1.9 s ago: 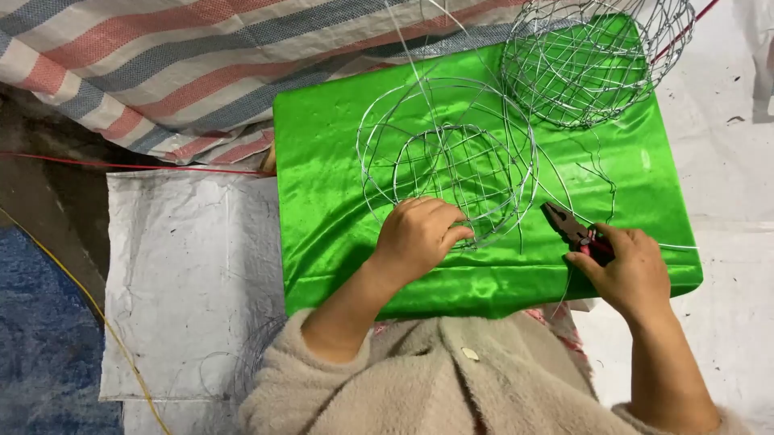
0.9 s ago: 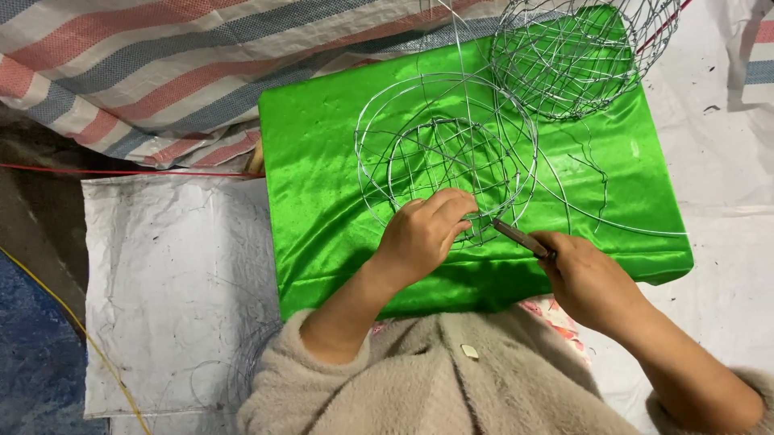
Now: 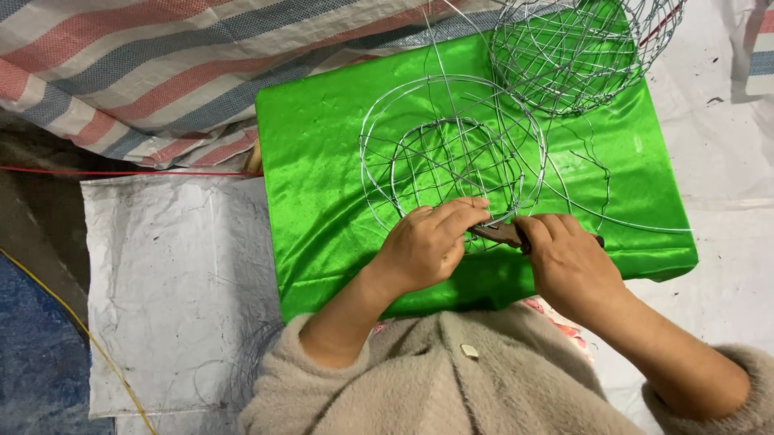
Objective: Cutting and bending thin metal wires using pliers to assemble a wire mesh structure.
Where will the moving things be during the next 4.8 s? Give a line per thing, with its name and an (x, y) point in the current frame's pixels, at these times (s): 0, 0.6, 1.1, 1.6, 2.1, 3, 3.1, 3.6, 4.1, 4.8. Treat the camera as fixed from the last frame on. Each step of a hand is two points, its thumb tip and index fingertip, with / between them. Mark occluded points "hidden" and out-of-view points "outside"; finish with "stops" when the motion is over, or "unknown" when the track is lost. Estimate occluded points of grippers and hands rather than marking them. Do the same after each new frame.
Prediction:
red and black pliers: (530, 237) (529, 247) (531, 250) (530, 251) (530, 249) (531, 247) (531, 248) (534, 244) (542, 245) (606, 229)
left hand: (455, 232)/(490, 210) (454, 230)/(490, 210) (455, 229)/(491, 209) (456, 229)/(491, 209) (457, 229)/(493, 210) (459, 231)/(495, 217) (460, 231)/(495, 219) (464, 232)/(500, 214) (472, 228)/(504, 205) (480, 217)/(489, 195)
right hand: (535, 248)/(519, 218) (517, 255)/(513, 229) (515, 259)/(513, 233) (516, 260)/(515, 232) (515, 260)/(515, 231) (530, 256)/(520, 229) (523, 255)/(520, 229) (524, 253)/(535, 238) (542, 257)/(536, 241) (601, 237)/(607, 234)

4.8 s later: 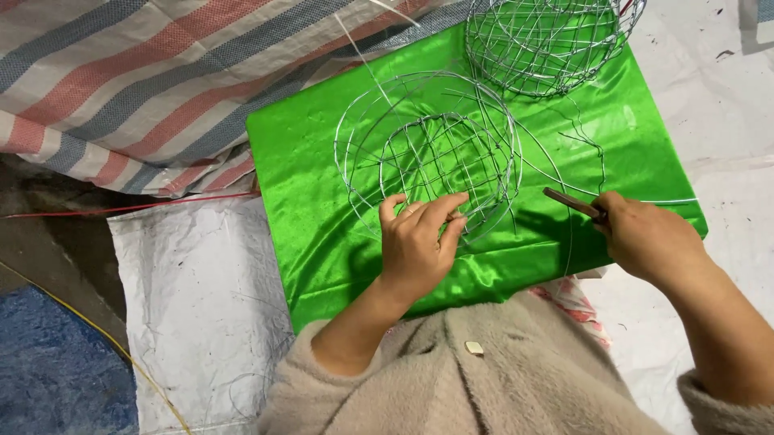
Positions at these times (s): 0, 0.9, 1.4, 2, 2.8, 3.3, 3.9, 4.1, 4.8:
red and black pliers: (600, 215) (553, 233) (543, 253) stops
unfinished wire basket frame: (433, 161) (415, 159) (439, 178) (425, 169) (432, 139) (441, 146) (437, 149) (443, 145) (431, 170)
left hand: (461, 218)/(465, 196) (401, 163)/(417, 138) (430, 296)/(435, 267) (281, 166)/(316, 118) (367, 181)/(365, 159) (383, 201)/(383, 176) (427, 237)/(370, 184) (419, 249)/(345, 219) (427, 243)/(388, 248)
right hand: (600, 223)/(608, 218) (549, 247)/(556, 210) (505, 226)/(520, 189) (525, 198)/(515, 183) (578, 111)/(561, 83) (553, 142)/(535, 119) (551, 127)/(520, 128) (554, 126)/(523, 125) (541, 140)/(520, 139)

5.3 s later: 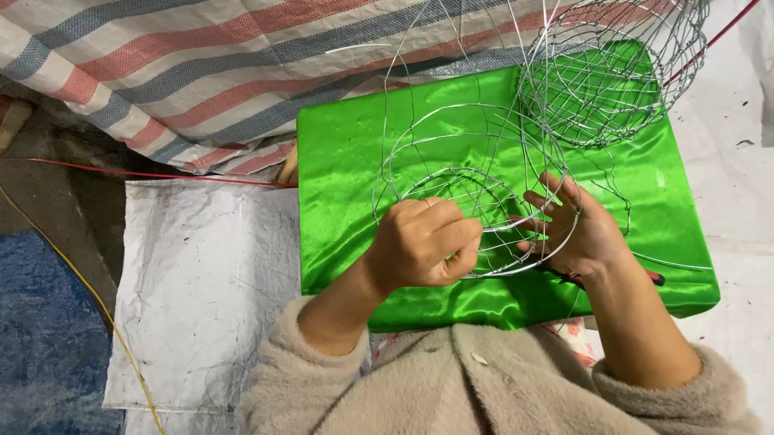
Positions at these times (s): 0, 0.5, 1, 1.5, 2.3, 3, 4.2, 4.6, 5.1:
red and black pliers: (578, 278) (578, 278) (578, 278) (578, 278) (582, 269) (501, 278) (511, 267) stops
unfinished wire basket frame: (472, 193) (475, 194) (468, 185) (470, 170) (466, 166) (480, 164) (483, 167) stops
left hand: (469, 232)/(479, 231) (458, 226)/(472, 213) (459, 239)/(459, 243) (462, 217)/(458, 211) (455, 191)/(467, 196) (495, 216)/(493, 216) (503, 215)/(502, 222) (504, 218)/(503, 226) (511, 222)/(509, 229)
right hand: (567, 180)/(539, 174) (567, 177)/(539, 173) (554, 144)/(540, 157) (579, 161)/(563, 151) (577, 281)/(593, 270) (498, 304)/(486, 271) (482, 289)/(486, 262) (480, 295)/(479, 283) (481, 288)/(483, 286)

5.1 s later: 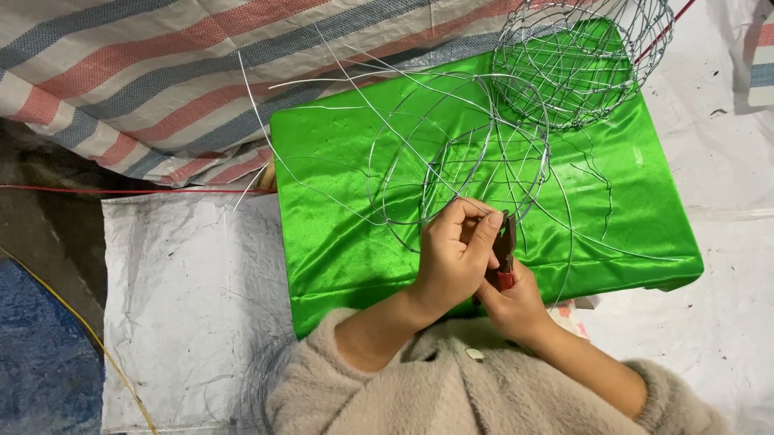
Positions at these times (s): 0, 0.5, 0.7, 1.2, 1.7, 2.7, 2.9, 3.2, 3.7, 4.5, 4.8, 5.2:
red and black pliers: (504, 262) (509, 261) (509, 274) (551, 263) (534, 256) (524, 256) (510, 254) (508, 251) (504, 256) (531, 263) (518, 260) (511, 258)
unfinished wire basket frame: (463, 163) (455, 159) (452, 160) (450, 163) (442, 174) (424, 152) (433, 165) (431, 169) (434, 170) (440, 171) stops
left hand: (495, 216)/(493, 223) (493, 212)/(494, 224) (488, 217)/(486, 211) (496, 237)/(484, 227) (488, 251)/(482, 242) (437, 216)/(439, 211) (460, 242)/(463, 232) (450, 233)/(437, 208) (437, 230)/(449, 220) (453, 235)/(469, 217) (462, 240)/(478, 220) (459, 243)/(474, 219)
right hand: (472, 281)/(473, 279) (483, 287)/(485, 283) (503, 305)/(488, 279) (538, 291)/(519, 254) (508, 279)/(496, 240) (511, 276)/(495, 232) (498, 276)/(483, 227) (496, 274)/(480, 232) (492, 277)/(477, 237) (529, 296)/(520, 259) (518, 289)/(508, 255) (516, 281)/(510, 250)

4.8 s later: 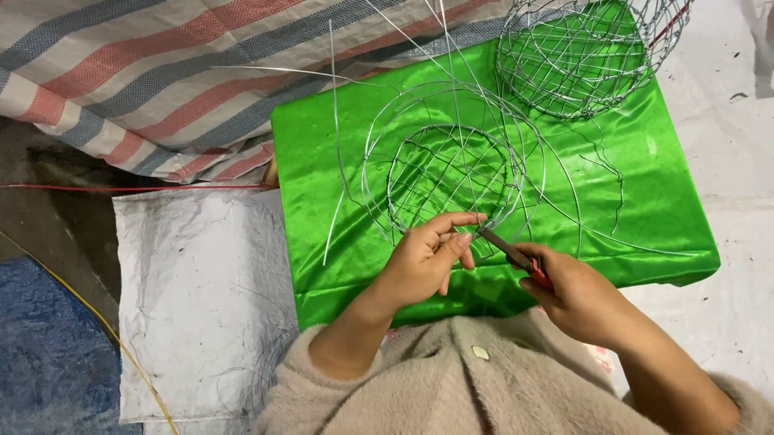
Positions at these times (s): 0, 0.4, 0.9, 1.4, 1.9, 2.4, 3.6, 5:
red and black pliers: (525, 261) (518, 259) (519, 257) (527, 255) (550, 268) (680, 215) (631, 189) (643, 189)
unfinished wire basket frame: (450, 172) (444, 171) (445, 173) (447, 174) (444, 172) (409, 171) (418, 159) (420, 146)
long thin wire strand: (571, 182) (571, 182) (571, 182) (571, 182) (571, 182) (571, 182) (571, 182) (550, 181)
left hand: (466, 240)/(483, 219) (463, 244)/(479, 218) (462, 252)/(479, 227) (464, 249)/(481, 231) (459, 240)/(474, 228) (388, 216)/(384, 210) (464, 218)/(454, 214) (410, 219)/(408, 217)
right hand: (525, 288)/(515, 253) (524, 280)/(518, 248) (524, 273)/(519, 244) (527, 273)/(529, 249) (551, 281)/(538, 254) (668, 238)/(674, 213) (627, 209)/(639, 183) (570, 208)/(577, 207)

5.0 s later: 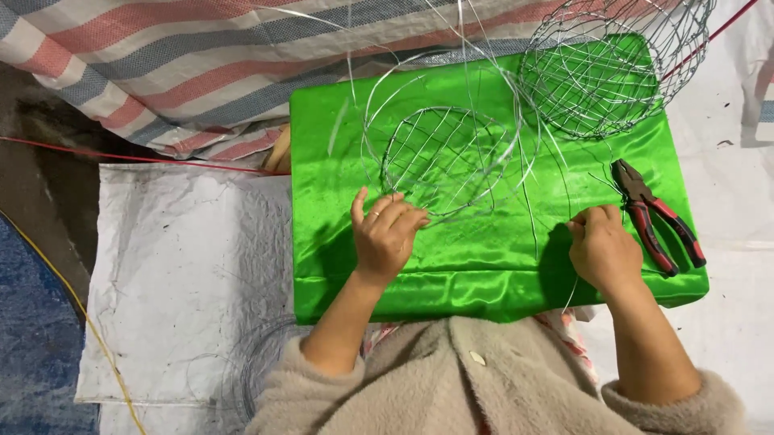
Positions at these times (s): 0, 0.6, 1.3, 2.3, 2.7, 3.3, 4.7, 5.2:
unfinished wire basket frame: (443, 145) (444, 110) (447, 96) (465, 114) (464, 107) (466, 97) (485, 82) (401, 100)
long thin wire strand: (566, 193) (568, 195) (583, 248) (476, 128) (452, 106) (438, 89) (401, 85) (362, 210)
left hand: (423, 216)/(422, 214) (431, 159)/(432, 152) (446, 136)/(448, 126) (494, 154)/(484, 153) (481, 142)/(472, 149) (471, 141)/(458, 151) (504, 149)/(502, 161) (409, 203)/(412, 198)
right hand: (574, 226)/(581, 226) (566, 225)/(580, 211) (614, 233)/(609, 225) (475, 209)/(469, 199) (486, 199)/(478, 190) (476, 178)/(470, 173) (523, 167)/(510, 169) (448, 184)/(435, 189)

